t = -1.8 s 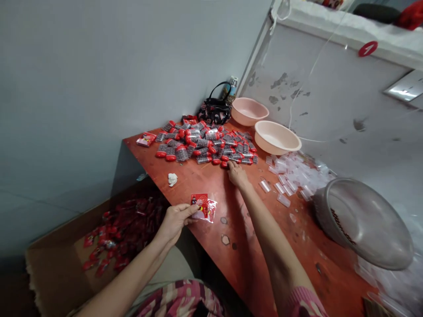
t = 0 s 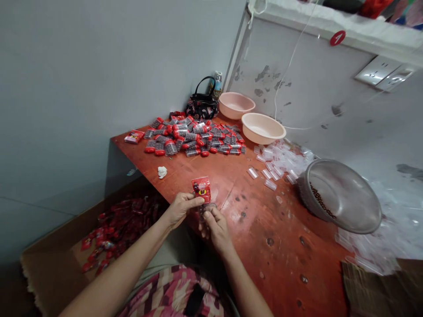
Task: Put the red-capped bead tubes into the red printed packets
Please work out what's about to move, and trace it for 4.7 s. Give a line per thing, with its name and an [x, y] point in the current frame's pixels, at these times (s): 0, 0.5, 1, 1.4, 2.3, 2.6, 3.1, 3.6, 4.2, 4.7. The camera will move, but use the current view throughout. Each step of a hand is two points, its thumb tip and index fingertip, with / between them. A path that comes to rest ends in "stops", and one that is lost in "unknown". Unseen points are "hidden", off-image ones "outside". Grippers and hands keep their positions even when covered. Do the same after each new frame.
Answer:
red printed packet: [202, 191] [200, 190] [197, 193] [191, 196] hidden hidden hidden hidden hidden hidden
red-capped bead tube: [206, 208] [206, 206] [201, 208] [194, 207] hidden hidden hidden hidden hidden hidden
red printed packet: hidden hidden hidden hidden [198, 195] [202, 198] [193, 192] [184, 190] stops
red-capped bead tube: hidden hidden hidden hidden hidden hidden hidden hidden [224, 168] [205, 204]
left hand: [205, 200]/[206, 206] [204, 197]/[205, 198] [200, 200]/[206, 206] [198, 207]/[198, 216] [198, 198]/[201, 193] [198, 201]/[202, 194] [192, 195]/[197, 193] [184, 190]/[182, 197] [185, 194]/[186, 197] [184, 190]/[183, 190]
right hand: [207, 212]/[203, 217] [204, 212]/[203, 215] [208, 212]/[202, 211] [201, 207]/[200, 213] [210, 208]/[208, 213] [208, 196]/[211, 190] [197, 190]/[199, 181] [218, 143]/[219, 141] [225, 175]/[225, 164] [209, 211]/[210, 212]

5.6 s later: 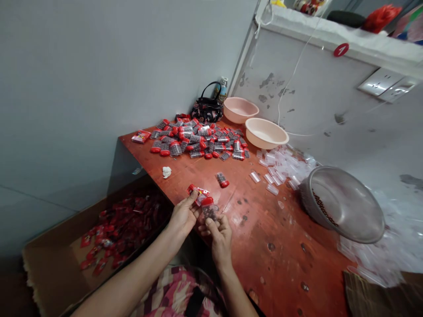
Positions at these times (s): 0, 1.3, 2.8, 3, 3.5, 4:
left hand: [197, 193]/[196, 193] [206, 196]/[209, 200] [202, 199]/[206, 193] [201, 200]/[206, 196] [200, 207]/[202, 211] [193, 198]/[193, 203]
right hand: [211, 219]/[211, 220] [209, 214]/[211, 216] [212, 212]/[212, 216] [215, 204]/[217, 201] [205, 200]/[208, 193] [227, 179]/[220, 177]

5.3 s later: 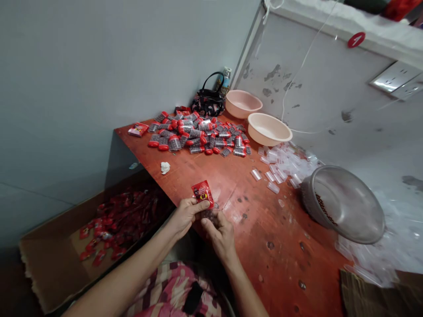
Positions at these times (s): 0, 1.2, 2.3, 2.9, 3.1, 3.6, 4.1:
red-capped bead tube: [208, 212] [200, 222] [209, 217] [213, 216] [209, 216] stops
red printed packet: [203, 195] [196, 201] [206, 202] [210, 203] [207, 201] stops
left hand: [210, 204]/[212, 206] [204, 216]/[212, 207] [211, 214]/[215, 213] [210, 214]/[214, 217] [207, 210]/[212, 211] [207, 211]/[211, 213] [206, 213]/[210, 219]
right hand: [206, 220]/[207, 219] [198, 230]/[201, 238] [205, 223]/[206, 232] [208, 221]/[207, 229] stops

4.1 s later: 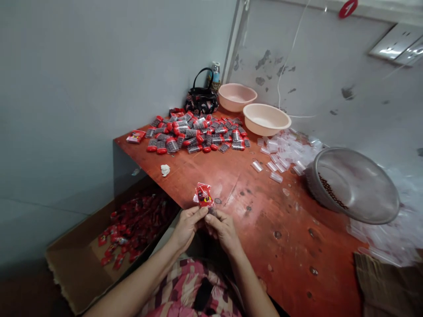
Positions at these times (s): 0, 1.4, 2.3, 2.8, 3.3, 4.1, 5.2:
red-capped bead tube: [208, 210] [198, 212] hidden hidden hidden hidden hidden
red printed packet: [204, 197] [194, 198] hidden hidden hidden hidden hidden
red printed packet: hidden hidden [204, 193] [209, 193] [202, 190] [202, 187] [217, 181]
pile of red-capped bead tubes: [196, 133] [196, 133] [196, 133] [196, 133] [196, 133] [196, 136] [215, 146]
left hand: [207, 209]/[212, 214] [196, 203]/[199, 213] [200, 200]/[202, 189] [200, 197]/[207, 191] [198, 191]/[197, 199] [170, 126]/[170, 129] [219, 184]/[220, 192]
right hand: [208, 215]/[211, 224] [206, 216]/[201, 218] [209, 205]/[209, 213] [212, 193]/[215, 187] [204, 185]/[206, 178] [181, 124]/[183, 117] [234, 182]/[230, 177]

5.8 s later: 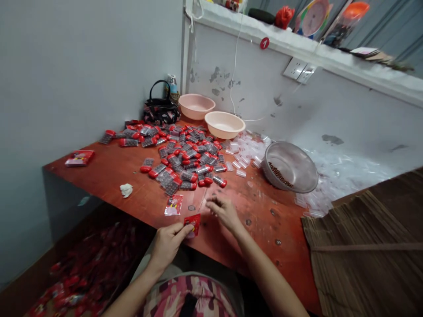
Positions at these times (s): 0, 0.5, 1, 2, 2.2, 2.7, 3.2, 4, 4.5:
red printed packet: [192, 225] [180, 219] [180, 214] [190, 206] [191, 208] [186, 205] [180, 208] [123, 223] hidden
red-capped bead tube: [219, 180] [223, 189] [220, 193] [196, 224] [195, 225] [197, 219] [188, 223] [130, 228] hidden
left hand: [191, 227]/[187, 238] [179, 216]/[180, 220] [177, 209]/[178, 211] [193, 212]/[194, 215] [194, 215]/[195, 221] [191, 211]/[192, 216] [185, 214]/[189, 217] [126, 233]/[139, 227] [174, 208]/[176, 199]
right hand: [210, 201]/[206, 200] [224, 191]/[220, 183] [224, 197]/[221, 198] [196, 229]/[196, 235] [196, 228]/[197, 237] [198, 223]/[197, 226] [192, 228]/[193, 234] [173, 228]/[174, 232] [182, 225]/[182, 234]

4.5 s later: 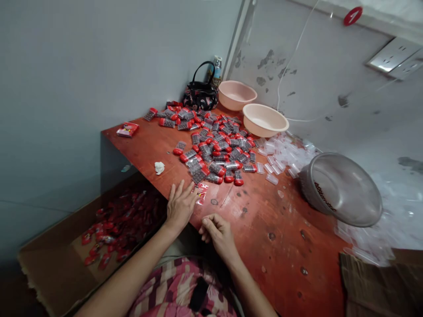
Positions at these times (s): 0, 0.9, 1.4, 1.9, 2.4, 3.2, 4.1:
red printed packet: [200, 193] [192, 205] [171, 197] [187, 198] [200, 197] [208, 214] [196, 191]
red-capped bead tube: [198, 176] [199, 178] [202, 186] [200, 213] [207, 215] [212, 218] [199, 208]
left hand: [199, 198]/[202, 189] [193, 205]/[194, 211] [178, 198]/[179, 201] [190, 197]/[190, 200] [203, 206]/[203, 210] [208, 221]/[203, 230] [195, 198]/[202, 200]
right hand: [206, 219]/[203, 226] [201, 177]/[206, 185] [201, 190]/[201, 190] [200, 221]/[201, 217] [205, 218]/[206, 217] [210, 202]/[210, 200] [205, 216]/[205, 213]

